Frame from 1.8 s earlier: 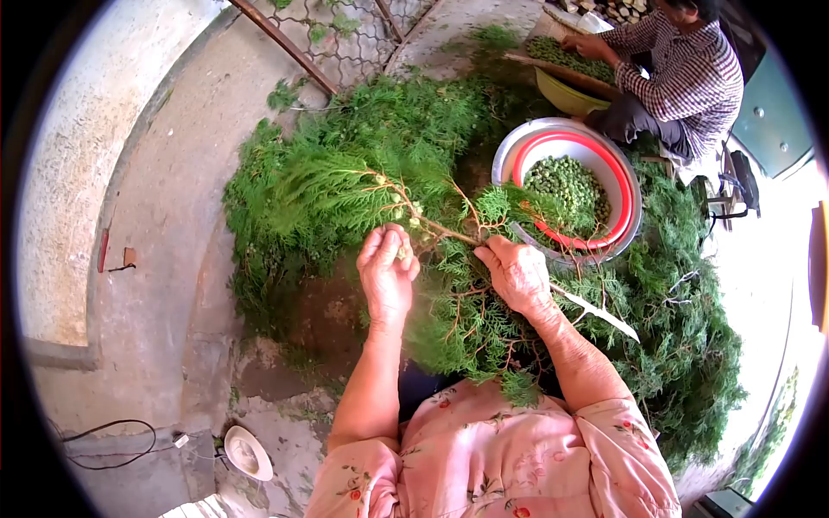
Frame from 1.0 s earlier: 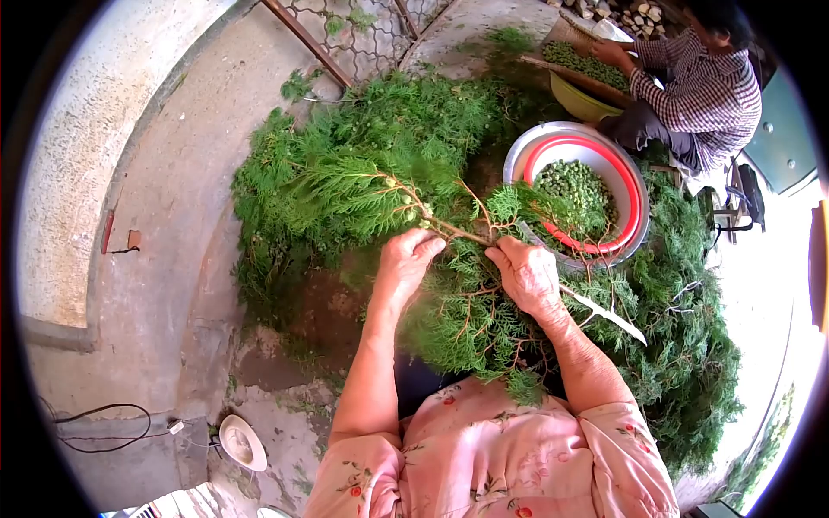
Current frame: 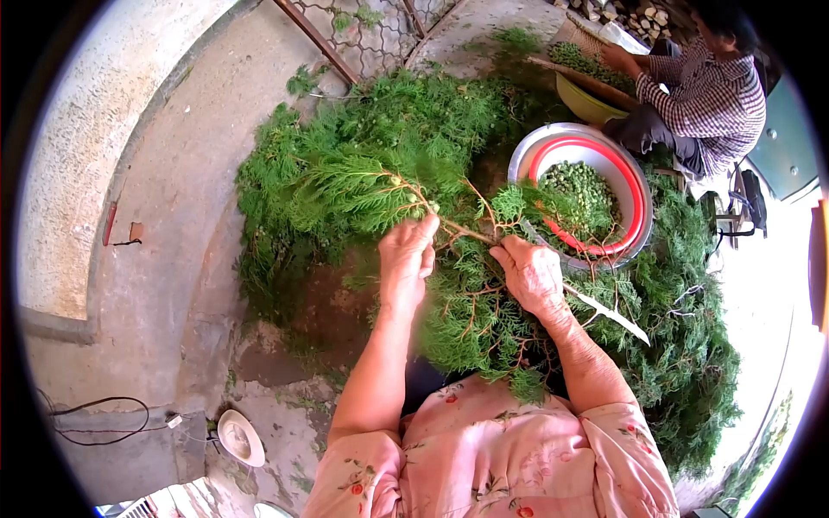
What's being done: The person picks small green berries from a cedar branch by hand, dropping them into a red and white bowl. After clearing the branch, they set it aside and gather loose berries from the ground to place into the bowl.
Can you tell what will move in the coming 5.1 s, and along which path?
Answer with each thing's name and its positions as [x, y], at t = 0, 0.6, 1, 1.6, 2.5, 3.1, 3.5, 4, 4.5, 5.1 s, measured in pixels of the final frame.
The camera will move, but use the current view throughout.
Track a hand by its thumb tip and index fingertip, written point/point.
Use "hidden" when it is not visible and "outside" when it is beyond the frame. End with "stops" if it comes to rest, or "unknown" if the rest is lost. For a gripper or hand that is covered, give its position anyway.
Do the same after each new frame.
cedar branch: [464, 232] [469, 227] [475, 221] [477, 221] [482, 237] [471, 225] [476, 227] [496, 223] [486, 220] [481, 223]
handful of green berries: hidden [407, 250] hidden hidden [457, 227] hidden hidden hidden hidden hidden
left hand: [427, 220]/[428, 226] [392, 225]/[406, 233] [450, 258]/[455, 258] [444, 233]/[443, 231] [462, 195]/[474, 203] [597, 110]/[593, 145] [604, 112]/[605, 139] [640, 238]/[642, 238] [448, 222]/[444, 207] [446, 198]/[447, 194]
right hand: [494, 250]/[511, 254] [498, 246]/[512, 249] [504, 242]/[516, 246] [505, 243]/[517, 247] [496, 250]/[509, 256] [518, 272]/[522, 273] [522, 269]/[525, 270] [527, 259]/[529, 254] [513, 245]/[524, 249] [510, 247]/[520, 248]

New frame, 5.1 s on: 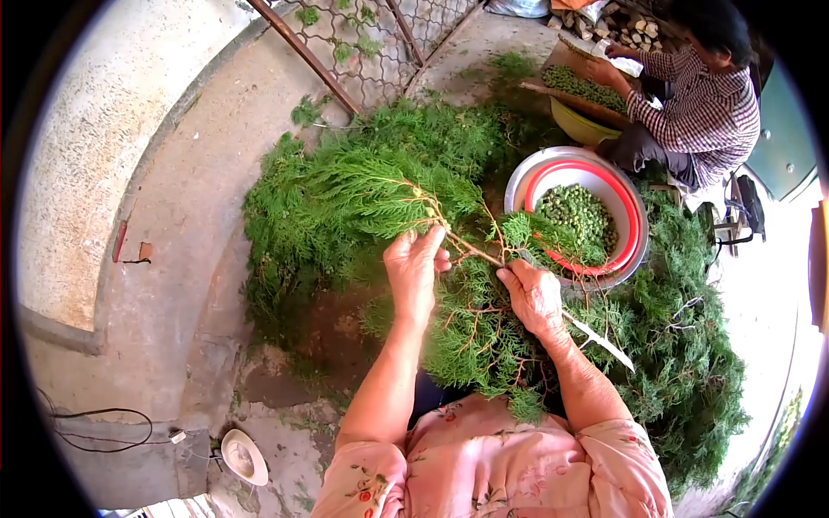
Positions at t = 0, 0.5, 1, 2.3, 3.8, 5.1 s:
cedar branch: [473, 251] [468, 254] [463, 257] [469, 257] [461, 266] [461, 267]
left hand: [438, 229]/[439, 225] [399, 230]/[402, 233] [430, 225]/[428, 230] [429, 244]/[432, 222] [391, 220]/[378, 223] [419, 289]/[427, 292]

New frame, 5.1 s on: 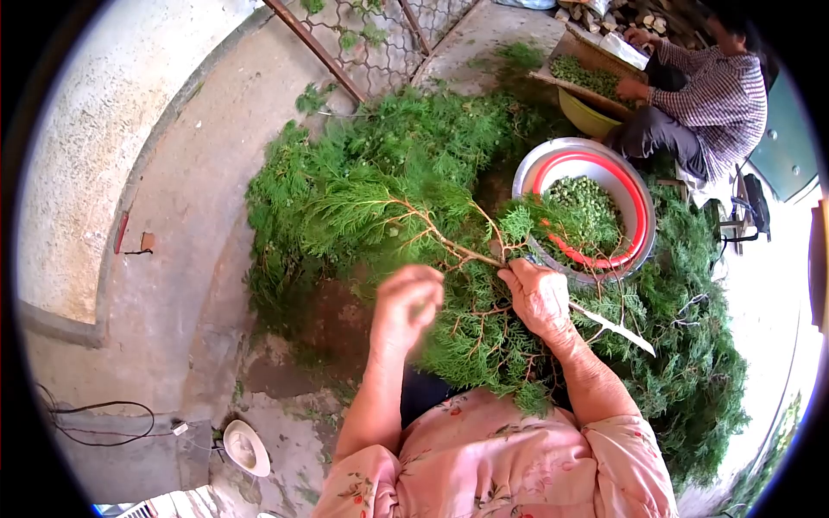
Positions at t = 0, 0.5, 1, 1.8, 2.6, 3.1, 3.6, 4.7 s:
cedar branch: [470, 255] [471, 254] [471, 253] [469, 257] [470, 256] [546, 267] [558, 270] [474, 244]
handful of green berries: [416, 311] hidden hidden hidden [416, 275] [566, 187] hidden hidden
left hand: [428, 277]/[436, 280] [404, 229]/[406, 227] [406, 230]/[413, 221] [409, 228]/[412, 227] [431, 234]/[444, 244] [567, 151]/[570, 166] [603, 132]/[592, 163] [398, 237]/[384, 217]
right hand: [504, 271]/[517, 274] [504, 273]/[518, 276] [504, 273]/[518, 275] [502, 273]/[515, 276] [500, 275]/[516, 279] [521, 286]/[522, 280] [518, 292]/[521, 291] [509, 262]/[512, 258]

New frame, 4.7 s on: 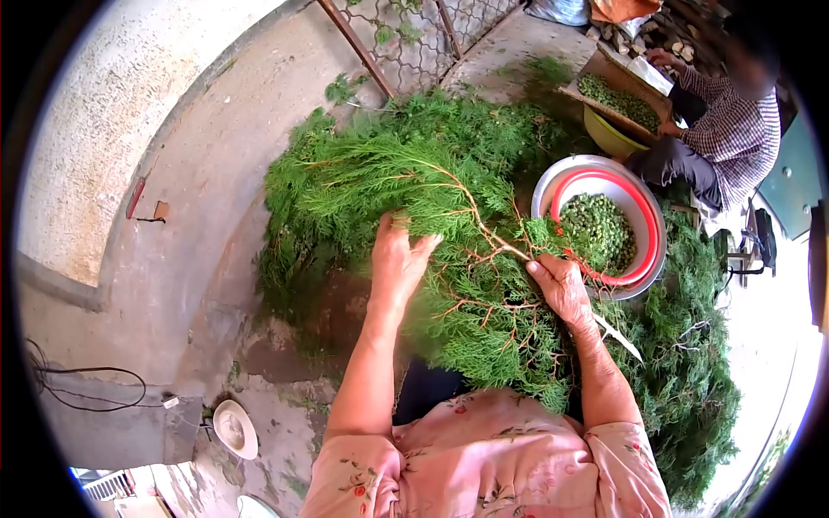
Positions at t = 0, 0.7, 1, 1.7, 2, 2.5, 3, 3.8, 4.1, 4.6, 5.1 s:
cedar branch: [499, 246] [499, 244] [496, 253] [488, 267] [493, 273] [493, 280] [490, 285] [483, 281] [485, 278] [482, 276] [478, 276]
left hand: [428, 232]/[417, 210] [441, 220]/[435, 211] [437, 231]/[433, 218] [475, 276]/[465, 258] [471, 279]/[461, 263] [473, 284]/[451, 267] [451, 243]/[443, 241] [459, 273]/[446, 269] [394, 268]/[411, 276] [455, 290]/[441, 285] [406, 280]/[418, 283]
right hand: [531, 267]/[534, 264] [529, 261]/[542, 269] [528, 279]/[541, 276] [503, 253]/[505, 241] [514, 236]/[514, 261] [516, 240]/[516, 274] [502, 252]/[502, 267] [494, 245]/[493, 264] stops

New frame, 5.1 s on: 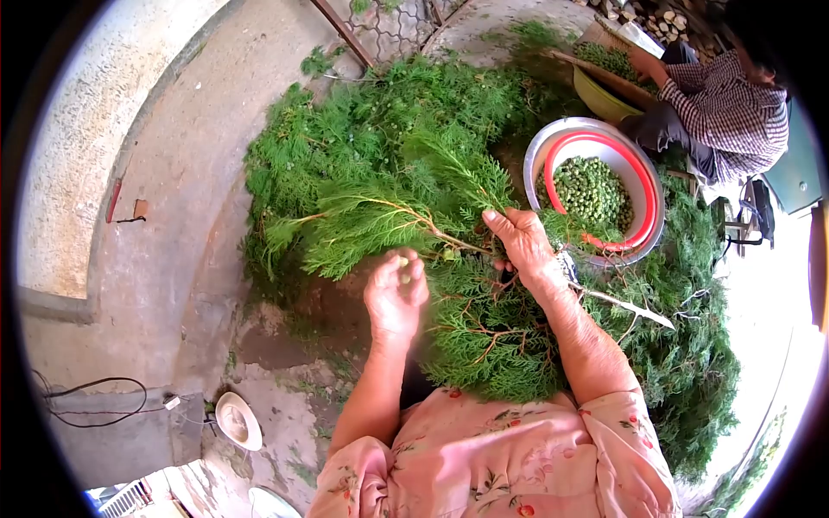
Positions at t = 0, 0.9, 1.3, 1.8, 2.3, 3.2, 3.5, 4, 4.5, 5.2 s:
cedar branch: [473, 247] [475, 247] [482, 231] [475, 237] [474, 236] [474, 241] [475, 236] [478, 237] [473, 240] [466, 241]
handful of green berries: [404, 275] hidden hidden hidden hidden hidden hidden hidden hidden [369, 266]
left hand: [394, 256]/[407, 258] [422, 259]/[427, 260] [444, 247]/[442, 256] [451, 257]/[451, 264] [466, 303]/[449, 280] [426, 246]/[434, 235] [443, 257]/[446, 250] [442, 249]/[450, 245] [455, 252]/[462, 257] [364, 249]/[370, 247]
right hand: [487, 211]/[491, 235] [489, 210]/[491, 235] [500, 195]/[500, 221] [495, 200]/[494, 225] [496, 201]/[495, 225] [494, 207]/[487, 222] [495, 204]/[487, 220] [496, 199]/[494, 225] [489, 206]/[487, 229] [487, 211]/[490, 233]

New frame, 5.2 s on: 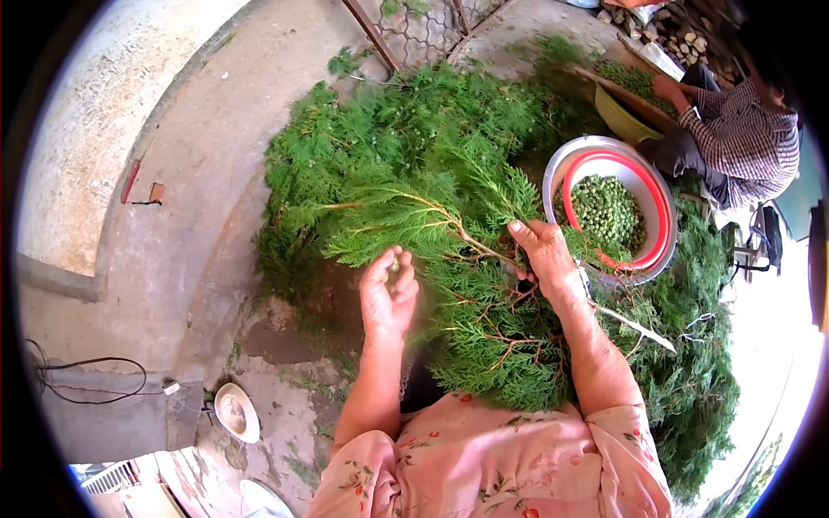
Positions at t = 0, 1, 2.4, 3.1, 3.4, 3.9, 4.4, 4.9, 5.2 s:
cedar branch: [490, 251] [472, 259] [535, 266] [537, 249] [515, 157] [458, 5] [441, 21] [477, 55] [461, 67]
handful of green berries: [392, 269] hidden hidden hidden [314, 169] [347, 151] [368, 141] [383, 134] hidden
left hand: [389, 252]/[395, 250] [395, 241]/[393, 241] [420, 191]/[424, 190] [423, 161]/[427, 162] [295, 129]/[321, 122] [304, 178]/[328, 194] [349, 132]/[364, 132] [371, 108]/[384, 119] [412, 85]/[419, 80]
right hand: [512, 224]/[513, 245] [480, 256]/[500, 218] [644, 313]/[640, 296] [624, 340]/[628, 329] [634, 301]/[633, 288] [589, 134]/[569, 155] [501, 108]/[480, 133] [511, 114]/[494, 135] [510, 140]/[491, 154]

